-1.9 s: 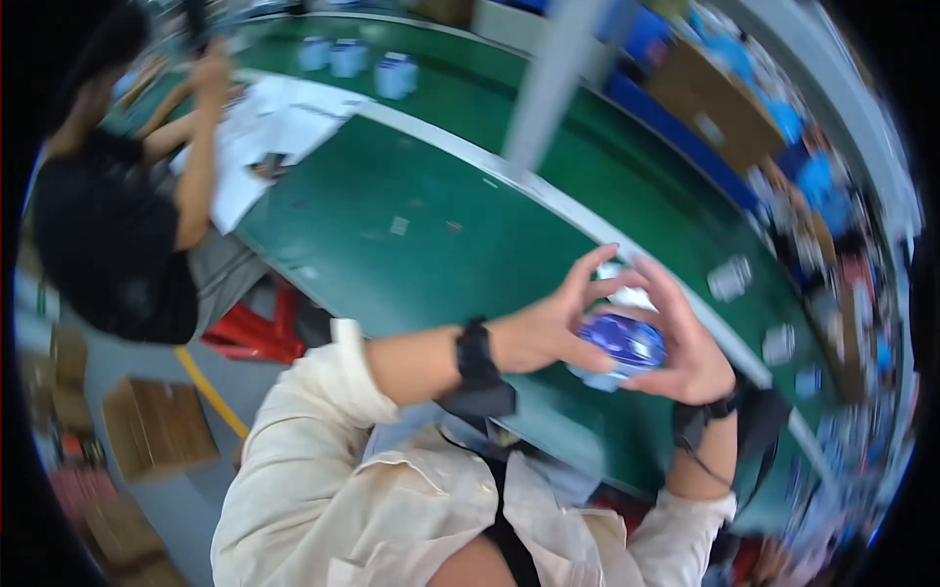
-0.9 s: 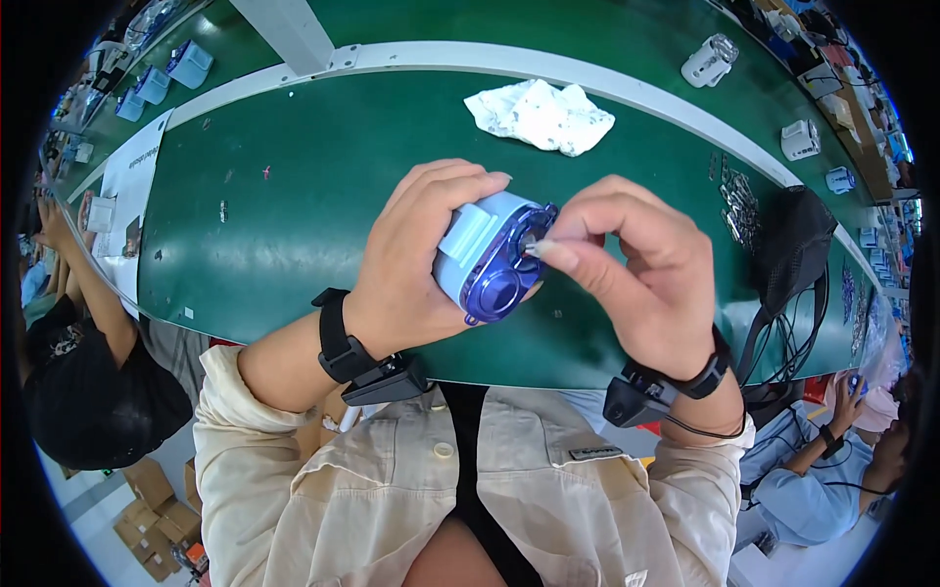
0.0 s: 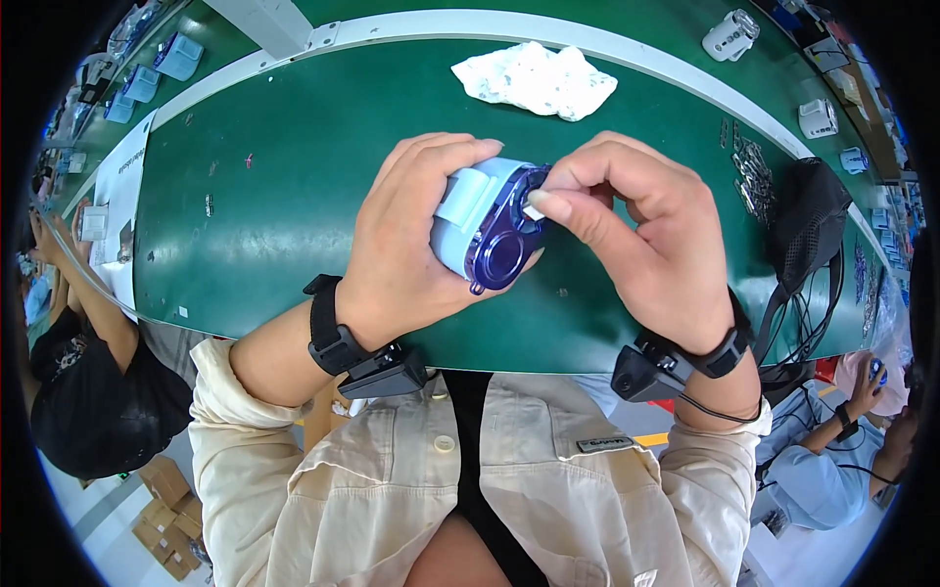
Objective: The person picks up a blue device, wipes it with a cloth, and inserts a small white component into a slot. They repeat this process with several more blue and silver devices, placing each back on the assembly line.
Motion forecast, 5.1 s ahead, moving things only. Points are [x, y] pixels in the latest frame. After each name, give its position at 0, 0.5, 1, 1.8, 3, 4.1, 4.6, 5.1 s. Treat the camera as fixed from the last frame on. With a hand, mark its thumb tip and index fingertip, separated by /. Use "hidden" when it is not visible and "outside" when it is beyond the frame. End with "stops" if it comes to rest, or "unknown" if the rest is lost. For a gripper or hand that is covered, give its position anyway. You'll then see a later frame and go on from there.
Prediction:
light blue device with purple top: [491, 223] [475, 212] [484, 208] [495, 222] [480, 260] [487, 263] [473, 213] [543, 123]
left hand: [514, 247]/[497, 145] [498, 230]/[477, 131] [507, 233]/[481, 133] [526, 260]/[484, 142] [553, 288]/[513, 192] [547, 303]/[515, 186] [532, 269]/[477, 141] [532, 262]/[455, 110]
right hand: [549, 215]/[554, 198] [531, 207]/[544, 182] [535, 210]/[548, 174] [526, 170]/[464, 130] [492, 246]/[437, 151] [493, 235]/[448, 143] [462, 273]/[470, 112] [567, 144]/[566, 39]

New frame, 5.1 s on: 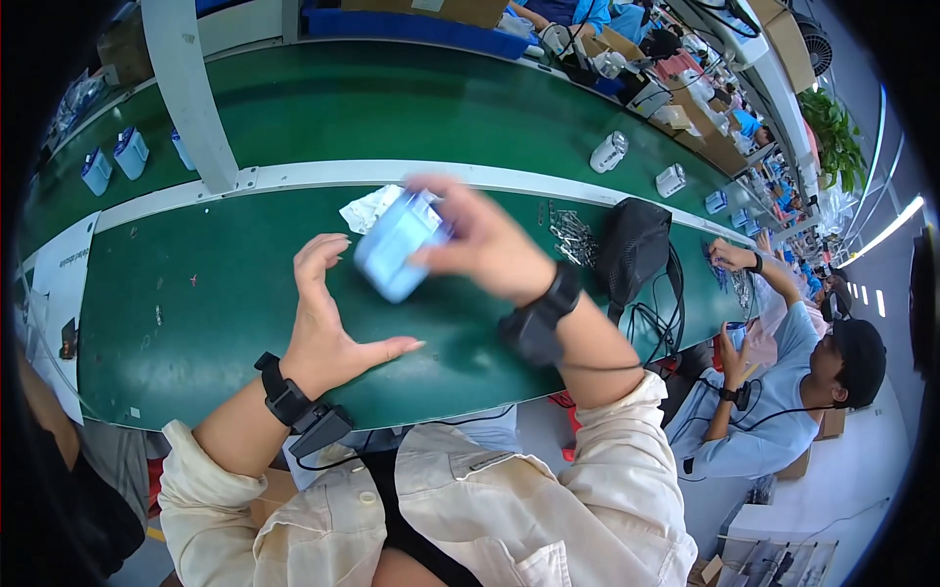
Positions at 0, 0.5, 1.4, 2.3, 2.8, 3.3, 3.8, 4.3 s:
light blue device with purple top: [399, 244] [516, 139] stops
light blue device with purple top: [182, 148] [182, 148] [253, 125] [377, 304] [370, 302] [367, 303] [374, 314] [374, 321]
left hand: [410, 343]/[347, 242] [425, 324]/[361, 239] [381, 285]/[299, 222] [412, 351]/[381, 268] [405, 321]/[355, 275] [400, 320]/[347, 279] [407, 344]/[354, 266] [409, 351]/[383, 282]
right hand: [419, 255]/[413, 181] [503, 113]/[512, 74] [316, 134]/[284, 70] [432, 298]/[421, 282] [412, 280]/[412, 273] [397, 277]/[397, 258] [401, 287]/[355, 268] [387, 312]/[344, 265]

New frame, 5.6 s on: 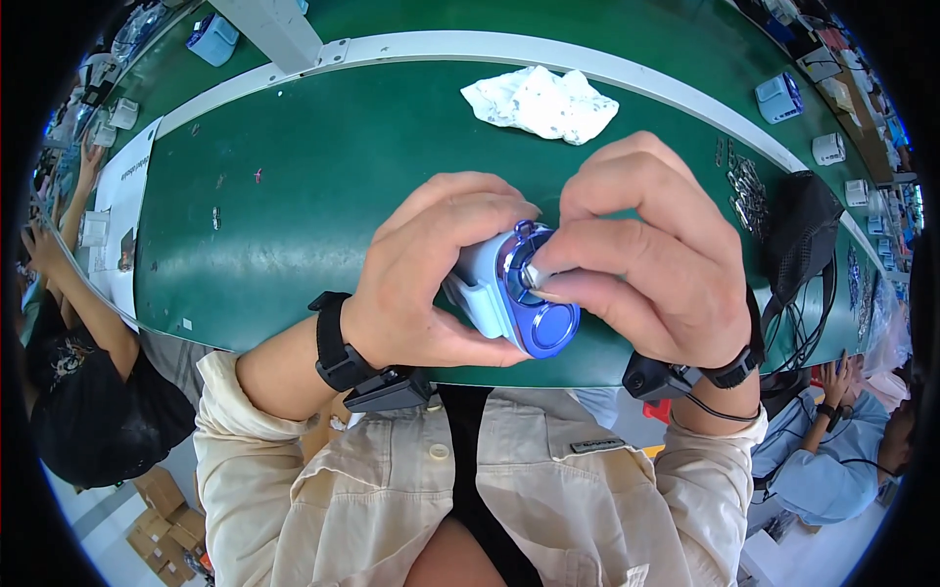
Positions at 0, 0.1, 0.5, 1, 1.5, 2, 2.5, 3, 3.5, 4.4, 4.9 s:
light blue device with purple top: [514, 289] [512, 284] [506, 269] [501, 292] [499, 278] [501, 235] [665, 12] [770, 72] stops
light blue device with purple top: outside outside outside outside outside outside outside outside [404, 191] [486, 208] [468, 204]
left hand: [536, 325]/[530, 212] [533, 323]/[525, 210] [528, 321]/[508, 196] [518, 346]/[510, 224] [517, 334]/[493, 209] [530, 309]/[496, 164] [550, 276]/[455, 101] [534, 256]/[441, 115] [508, 268]/[473, 88] [507, 237]/[458, 143] [491, 215]/[438, 141]
right hand: [557, 293]/[554, 251] [554, 289]/[553, 249] [560, 262]/[534, 180] [513, 311]/[444, 190] [524, 253]/[449, 171] [520, 192]/[454, 137] outside/[673, 5] outside [531, 268]/[389, 78] [554, 192]/[568, 194] [529, 188]/[547, 178]

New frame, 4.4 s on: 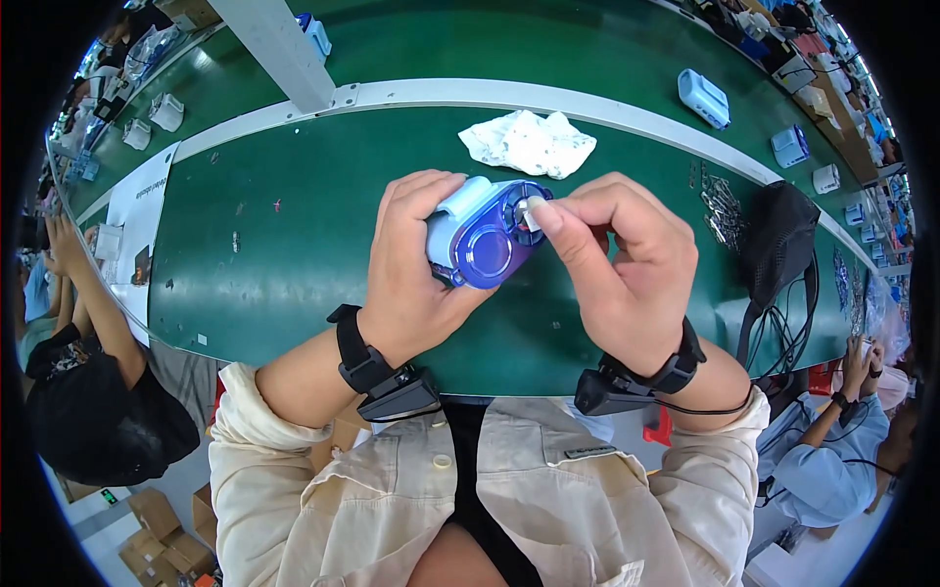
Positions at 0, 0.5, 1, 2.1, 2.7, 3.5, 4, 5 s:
light blue device with purple top: [483, 232] [468, 229] [482, 252] [482, 286] [486, 263] [642, 51] stops
light blue device with purple top: [314, 37] [314, 37] [314, 37] [314, 37] [314, 37] [314, 37] [360, 104] [478, 237]
left hand: [501, 261]/[460, 180] [487, 243]/[444, 179] [502, 260]/[448, 193] [518, 312]/[491, 221] [520, 310]/[487, 199] [535, 276]/[465, 164] [488, 221]/[365, 130] [500, 249]/[472, 178]
right hand: [537, 218]/[549, 220] [517, 216]/[531, 207] [529, 221]/[467, 172] [481, 245]/[423, 198] [489, 228]/[437, 181] outside [438, 125]/[370, 49] [525, 239]/[533, 226]

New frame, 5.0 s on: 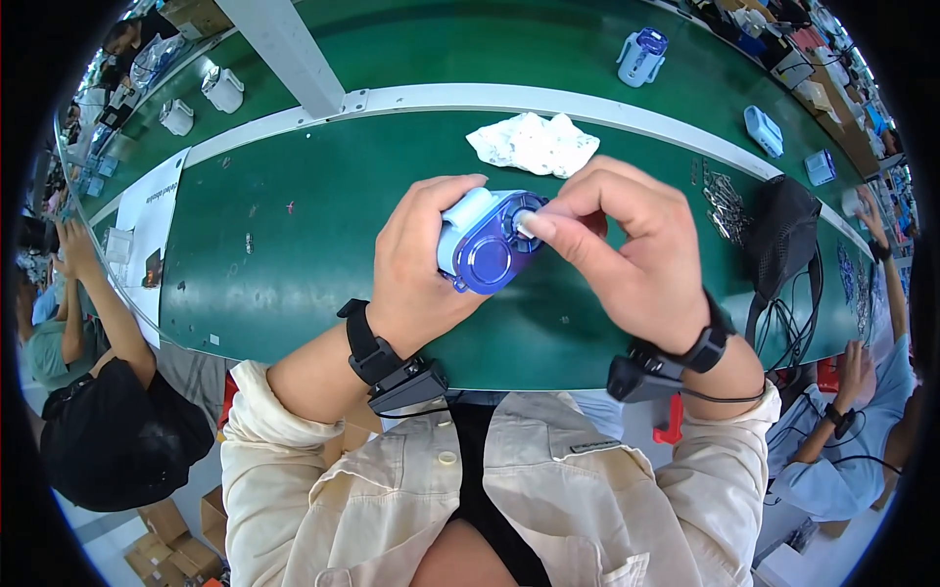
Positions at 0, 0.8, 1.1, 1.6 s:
light blue device with purple top: [489, 241] [484, 252] [493, 269] [485, 284]
left hand: [510, 252]/[483, 182] [508, 261]/[468, 184] [527, 301]/[491, 199] [531, 316]/[504, 215]
right hand: [534, 242]/[542, 230] [525, 212]/[479, 192] [521, 225]/[459, 192] [504, 274]/[445, 214]

